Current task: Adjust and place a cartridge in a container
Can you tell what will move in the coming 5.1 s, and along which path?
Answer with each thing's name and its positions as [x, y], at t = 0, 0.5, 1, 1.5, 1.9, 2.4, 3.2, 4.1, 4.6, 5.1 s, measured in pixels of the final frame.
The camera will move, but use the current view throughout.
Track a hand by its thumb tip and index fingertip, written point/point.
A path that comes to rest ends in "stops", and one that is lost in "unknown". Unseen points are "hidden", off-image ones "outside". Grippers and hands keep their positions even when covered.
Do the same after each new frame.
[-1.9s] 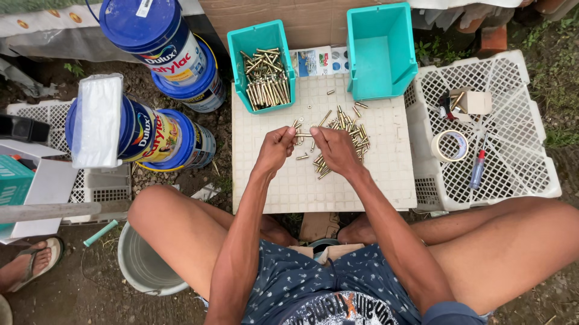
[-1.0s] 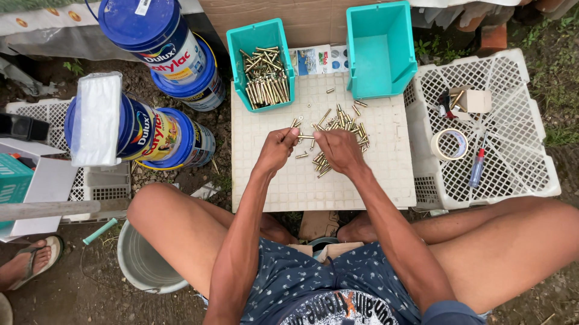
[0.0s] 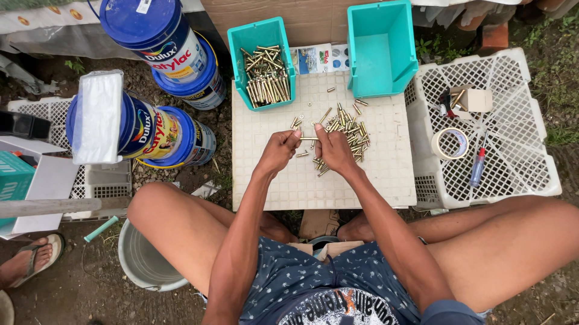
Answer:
brass cartridge-like rod: [308, 138] [310, 136] [313, 138] [315, 133] [313, 128] [312, 129] [310, 134] [277, 119] [261, 69] hidden
left hand: [301, 131]/[300, 146] [300, 129]/[299, 145] [307, 132]/[304, 146] [307, 131]/[308, 135] [303, 129]/[306, 135] [303, 128]/[306, 136] [305, 138]/[303, 139] [273, 129]/[277, 131] [260, 85]/[255, 81] [280, 145]/[276, 141]
right hand: [317, 126]/[316, 159] [318, 124]/[318, 153] [325, 128]/[331, 150] [326, 121]/[331, 145] [326, 118]/[318, 137] [324, 119]/[318, 139] [320, 121]/[324, 146] [322, 122]/[319, 135] [317, 126]/[317, 135] [323, 138]/[318, 137]

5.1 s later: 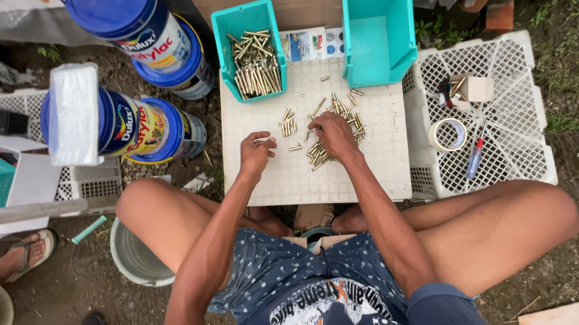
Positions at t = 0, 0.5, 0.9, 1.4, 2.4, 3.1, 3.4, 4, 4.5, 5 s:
brass cartridge-like rod: hidden hidden hidden hidden hidden [317, 128] [310, 129] [306, 132] stops
left hand: [273, 140]/[268, 134] [288, 147]/[280, 141] [284, 141]/[278, 122] [285, 139]/[280, 125] [301, 140]/[309, 128] [294, 136]/[294, 134] [293, 136]/[291, 135] [297, 136]/[296, 136] [306, 139]/[305, 132] [300, 139]/[303, 136]
right hand: [318, 131]/[312, 130] [308, 140]/[304, 138] [313, 125]/[312, 116] [306, 129]/[304, 124] [332, 119]/[328, 118] [328, 129]/[325, 123] [322, 130]/[318, 125] [315, 130]/[312, 126] [304, 140]/[301, 132] [316, 136]/[310, 127]

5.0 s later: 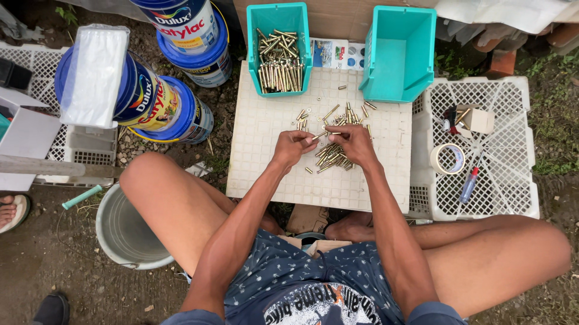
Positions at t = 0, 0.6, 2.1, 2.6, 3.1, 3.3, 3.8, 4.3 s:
brass cartridge-like rod: [318, 136] [313, 141] [287, 129] [284, 132] [282, 132] [279, 129] [284, 127] [293, 127]
left hand: [312, 139]/[314, 136] [312, 136]/[314, 138] [299, 128]/[299, 125] [297, 128]/[298, 128] [296, 128]/[295, 129] [294, 126]/[294, 127] [296, 124]/[296, 124] [297, 125]/[300, 126]
right hand: [329, 137]/[325, 127] [318, 144]/[320, 134] [322, 137]/[319, 131] [319, 120]/[320, 118] [320, 120]/[324, 119] [315, 120]/[318, 121] [306, 123]/[303, 123] [302, 128]/[301, 121]

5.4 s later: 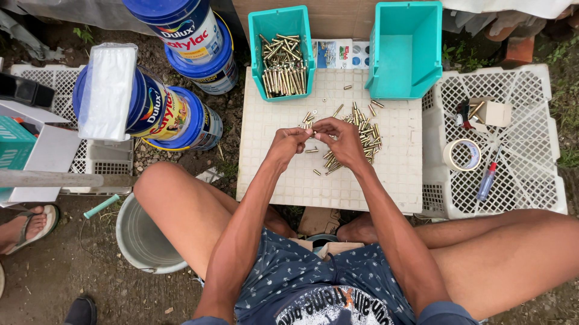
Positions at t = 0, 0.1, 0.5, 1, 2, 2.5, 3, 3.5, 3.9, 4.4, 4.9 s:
left hand: [311, 131]/[312, 137] [311, 131]/[312, 137] [310, 129]/[313, 136] [310, 129]/[311, 130] [302, 114]/[306, 120] stops
right hand: [314, 135]/[312, 124] [314, 137]/[313, 124] [316, 135]/[315, 127] [322, 131]/[321, 129] [319, 136]/[326, 132] [313, 140]/[321, 132] [311, 140]/[316, 137] [307, 143]/[320, 134] [321, 126]/[310, 145] [308, 139]/[313, 146] [312, 139]/[322, 137]

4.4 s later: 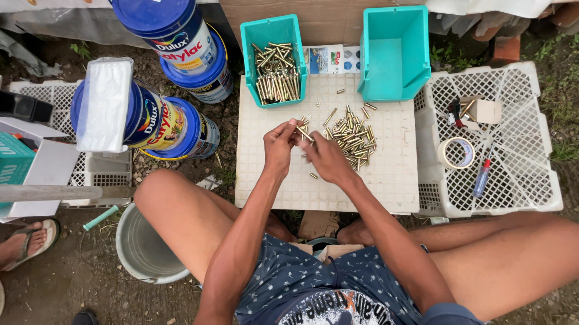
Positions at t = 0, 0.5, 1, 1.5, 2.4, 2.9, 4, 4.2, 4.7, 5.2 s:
right hand: [301, 143]/[306, 149] [306, 142]/[316, 141] [303, 144]/[314, 145] [300, 147]/[311, 145] [317, 130]/[321, 150] [317, 131]/[323, 150] [314, 133]/[322, 152] [314, 126]/[305, 150] [311, 133]/[311, 157] [314, 129]/[315, 152]

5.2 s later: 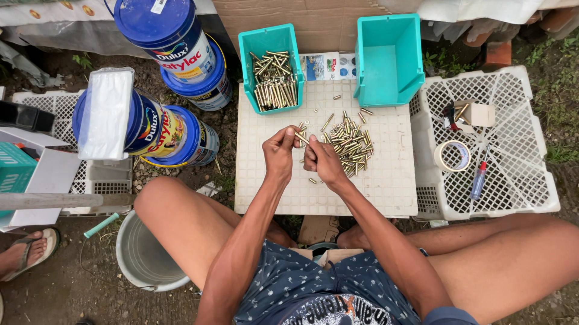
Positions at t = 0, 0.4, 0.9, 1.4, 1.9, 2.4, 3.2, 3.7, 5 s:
brass cartridge-like rod: [302, 139] [303, 139] [314, 141] [281, 111] hidden hidden hidden hidden hidden
brass cartridge-like rod: hidden hidden hidden hidden hidden hidden [338, 139] [350, 134] [311, 135]
left hand: [291, 129]/[299, 129] [292, 129]/[299, 129] [312, 151]/[313, 151] [285, 124]/[285, 124] [286, 133]/[286, 127] [303, 163]/[302, 160] [325, 158]/[324, 152] [327, 162]/[323, 160] [310, 136]/[304, 133]
right hand: [312, 134]/[314, 157] [312, 133]/[315, 157] [320, 128]/[317, 147] [318, 138]/[318, 148] [320, 140]/[321, 147] [333, 137]/[335, 143] [340, 134]/[346, 133] [347, 133]/[345, 128] [328, 135]/[331, 131]

